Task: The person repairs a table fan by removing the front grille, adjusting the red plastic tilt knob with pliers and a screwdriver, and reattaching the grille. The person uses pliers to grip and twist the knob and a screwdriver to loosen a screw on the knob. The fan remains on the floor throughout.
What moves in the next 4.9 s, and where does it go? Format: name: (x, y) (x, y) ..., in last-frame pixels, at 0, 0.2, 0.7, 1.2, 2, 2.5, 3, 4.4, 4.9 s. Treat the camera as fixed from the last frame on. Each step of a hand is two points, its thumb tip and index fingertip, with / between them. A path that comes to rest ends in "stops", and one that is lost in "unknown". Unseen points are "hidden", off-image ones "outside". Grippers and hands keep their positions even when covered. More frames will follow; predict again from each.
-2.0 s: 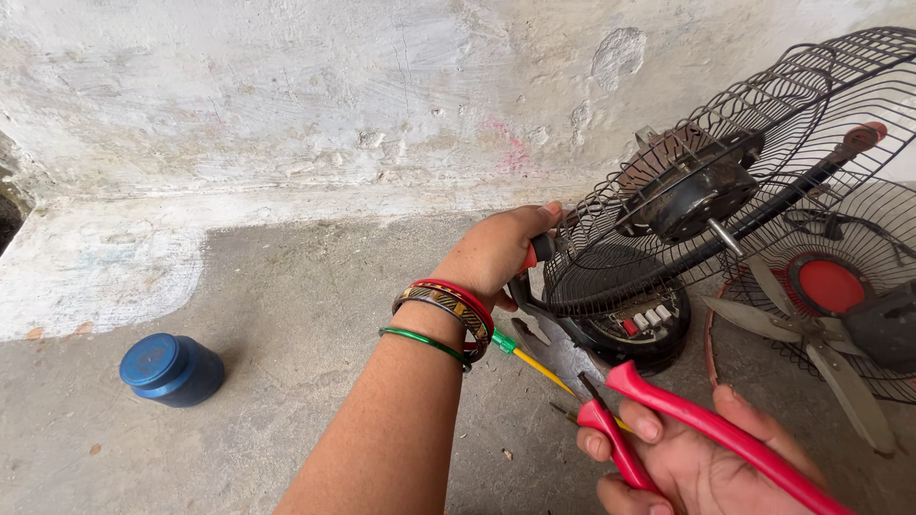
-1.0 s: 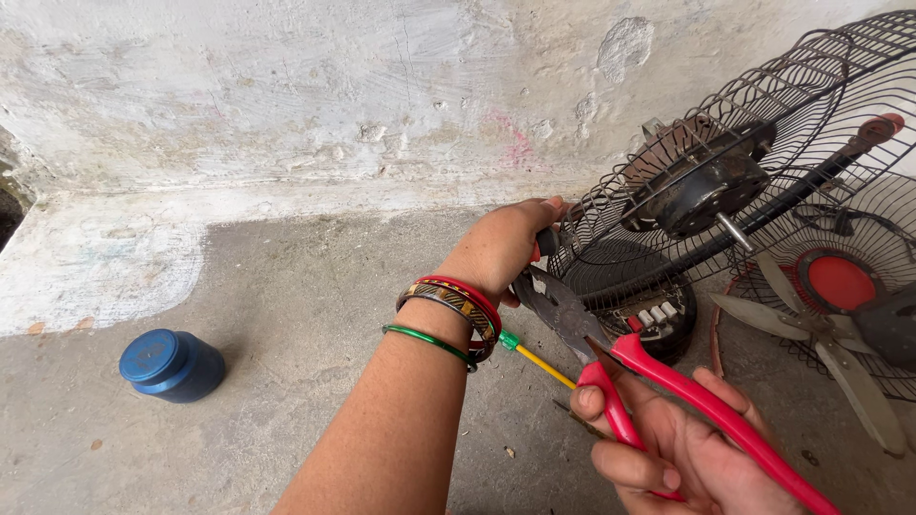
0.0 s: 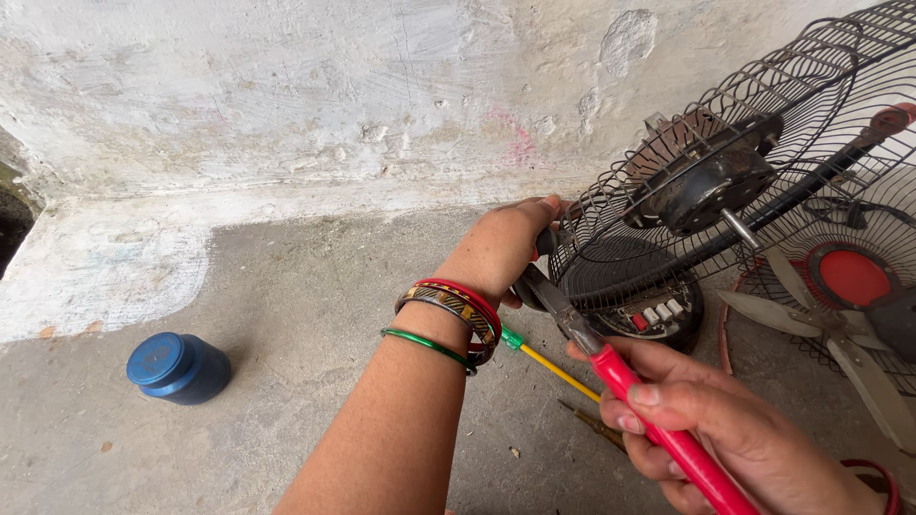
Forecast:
red-handled pliers: (615, 369) (615, 373) (619, 333) (622, 406) (637, 399) (593, 431) (595, 431) (582, 476) (582, 476)
black table fan with rear grille and motor: (708, 186) (710, 185) (712, 185) (713, 183) (712, 188) (716, 195) (710, 191) (728, 172) (694, 175)
left hand: (552, 203)/(564, 220) (549, 203)/(566, 218) (545, 203)/(563, 217) (551, 201)/(565, 220) (540, 245)/(519, 235) (508, 260)/(528, 229) (489, 283)/(539, 229) (507, 268)/(537, 218) (523, 285)/(553, 253)
right hand: (640, 398)/(597, 364) (624, 410)/(602, 359) (633, 397)/(614, 288) (673, 478)/(625, 381) (666, 462)/(645, 406) (630, 508)/(606, 440) (630, 506)/(610, 440) (683, 201)/(781, 152) (657, 201)/(755, 77)

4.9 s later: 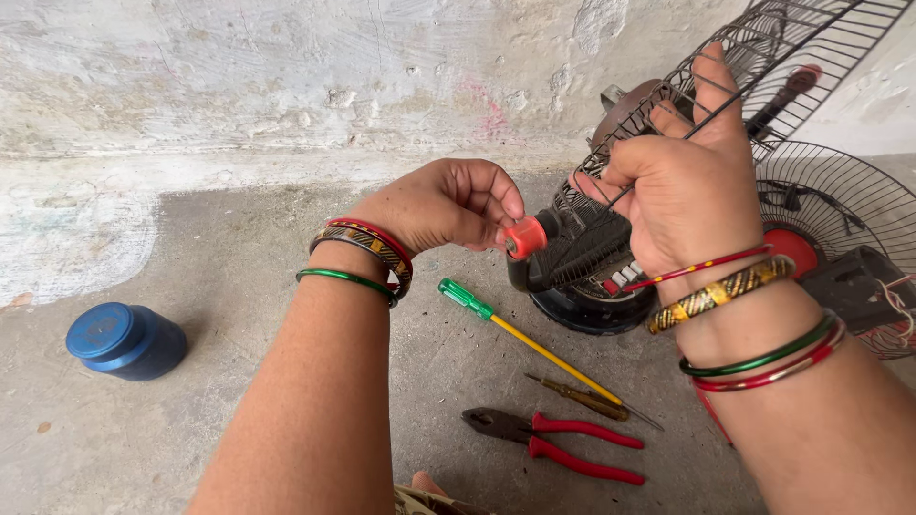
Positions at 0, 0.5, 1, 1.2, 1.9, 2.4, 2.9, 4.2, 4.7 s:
black table fan with rear grille and motor: (651, 143) (611, 151) (603, 148) (602, 151) (598, 167) (605, 153) (577, 166) (630, 167) (632, 180)
left hand: (490, 249)/(519, 219) (603, 342)/(685, 302) (509, 111)/(481, 61) (544, 150)/(513, 80) (560, 112)/(523, 82) (630, 185)/(638, 111) (624, 190)/(608, 101) (756, 123)/(711, 73) (755, 119)/(716, 70)
right hand: (618, 167)/(708, 53) (739, 207)/(679, 64) (797, 249)/(776, 178) (740, 351)/(756, 259) (771, 260)/(773, 195) (779, 168)/(779, 157) (745, 154)/(731, 137) (623, 391)/(613, 374) (577, 404)/(575, 392)

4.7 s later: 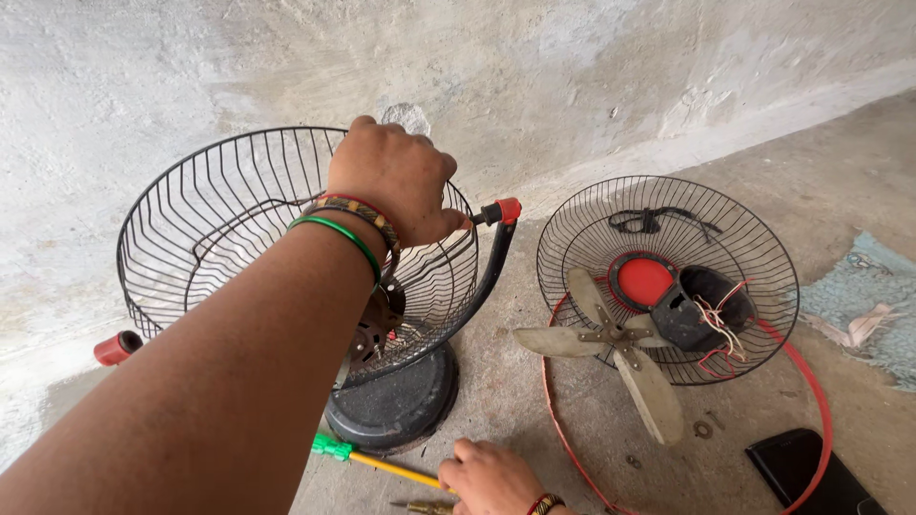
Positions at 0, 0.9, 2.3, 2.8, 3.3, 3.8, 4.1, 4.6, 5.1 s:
black table fan with rear grille and motor: (372, 308) (379, 307) (370, 309) (369, 310) (354, 301) (329, 285) (314, 285) stops
small amber tester screwdriver: (426, 506) (418, 505) (542, 264) (537, 250) (547, 261) (547, 262) (540, 258) stops
left hand: (462, 226)/(422, 192) (466, 228)/(426, 194) (462, 229)/(415, 201) (462, 231)/(414, 199) (471, 216)/(439, 195) (512, 217)/(509, 215) stops
right hand: (459, 500)/(458, 486) (434, 507)/(446, 499) (536, 288)/(534, 250) (538, 287)/(536, 246) (539, 283)/(535, 252) (537, 282)/(535, 249) (537, 279)/(533, 255) (541, 283)/(533, 264) (540, 281)/(528, 266)

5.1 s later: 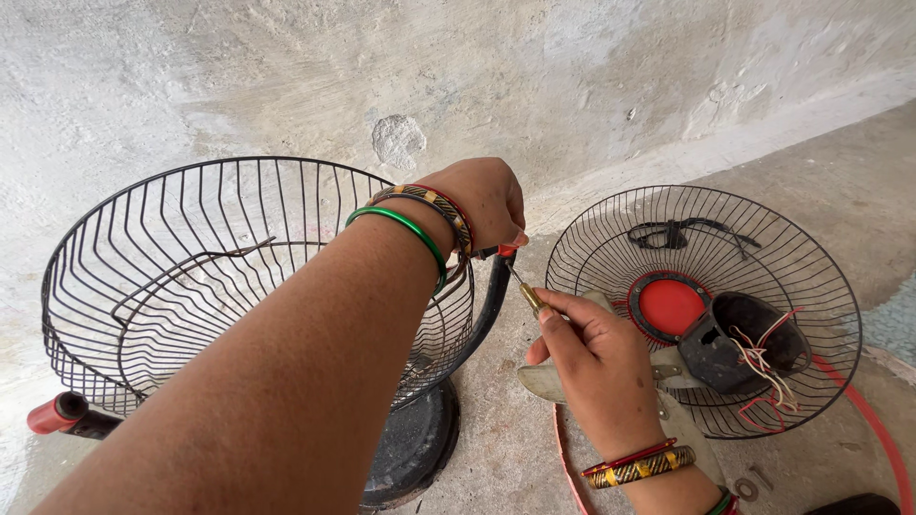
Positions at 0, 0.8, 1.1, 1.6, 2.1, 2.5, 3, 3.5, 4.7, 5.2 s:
black table fan with rear grille and motor: (293, 326) (288, 324) (286, 325) (287, 327) (284, 329) stops
small amber tester screwdriver: (538, 303) (538, 301) (546, 315) (551, 319) (545, 317) (535, 301) (527, 282) (551, 323) (542, 286) (570, 338)
right hand: (545, 318)/(532, 298) (549, 314)/(532, 298) (557, 312)/(542, 308) (562, 310)/(547, 313) (560, 314)/(529, 308) (548, 319)/(534, 302) (553, 323)/(533, 285) (565, 315)/(536, 321) (565, 313)/(552, 276) (543, 308)/(527, 297)

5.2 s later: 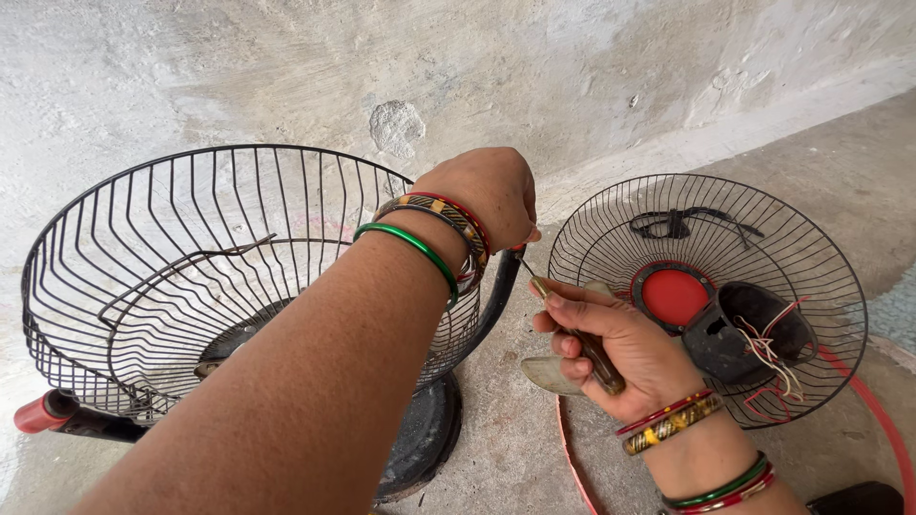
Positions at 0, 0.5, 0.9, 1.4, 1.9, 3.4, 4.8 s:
small amber tester screwdriver: (577, 330) (549, 291) (563, 286) (585, 333) (565, 338) (562, 294) (519, 349)
right hand: (549, 299)/(533, 288) (541, 305)/(536, 294) (560, 302)/(558, 273) (564, 286)/(532, 290) (550, 291)/(513, 304) (558, 310)/(554, 273) (514, 368)/(504, 352)

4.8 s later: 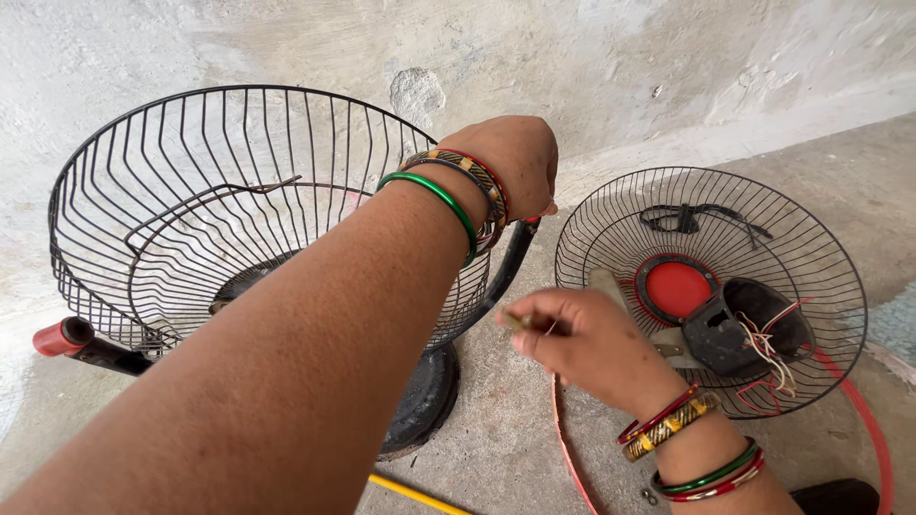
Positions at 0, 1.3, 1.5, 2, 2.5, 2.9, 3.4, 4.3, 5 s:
black table fan with rear grille and motor: (283, 265) (295, 276) (293, 272) (291, 272) (289, 273) (291, 271) (293, 277) (305, 251) (326, 274)
small amber tester screwdriver: (521, 323) (512, 469) stops
small metal screw: hidden hidden hidden (540, 242) (542, 240) (571, 240) hidden hidden hidden
left hand: (545, 214)/(529, 204) (536, 219)/(529, 204) (536, 223)/(526, 207) (536, 220)/(527, 205) (536, 222)/(525, 207) (526, 208)/(523, 201) (542, 215)/(527, 202) (530, 252)/(562, 217) (511, 308)/(478, 284)
right hand: (513, 343)/(505, 328) (541, 232)/(546, 241) (541, 231)/(547, 239) (536, 250)/(550, 242) (535, 242)/(547, 240) (585, 236)/(570, 230) (556, 209)/(546, 219) (564, 249)/(558, 251) (569, 282)/(554, 276)

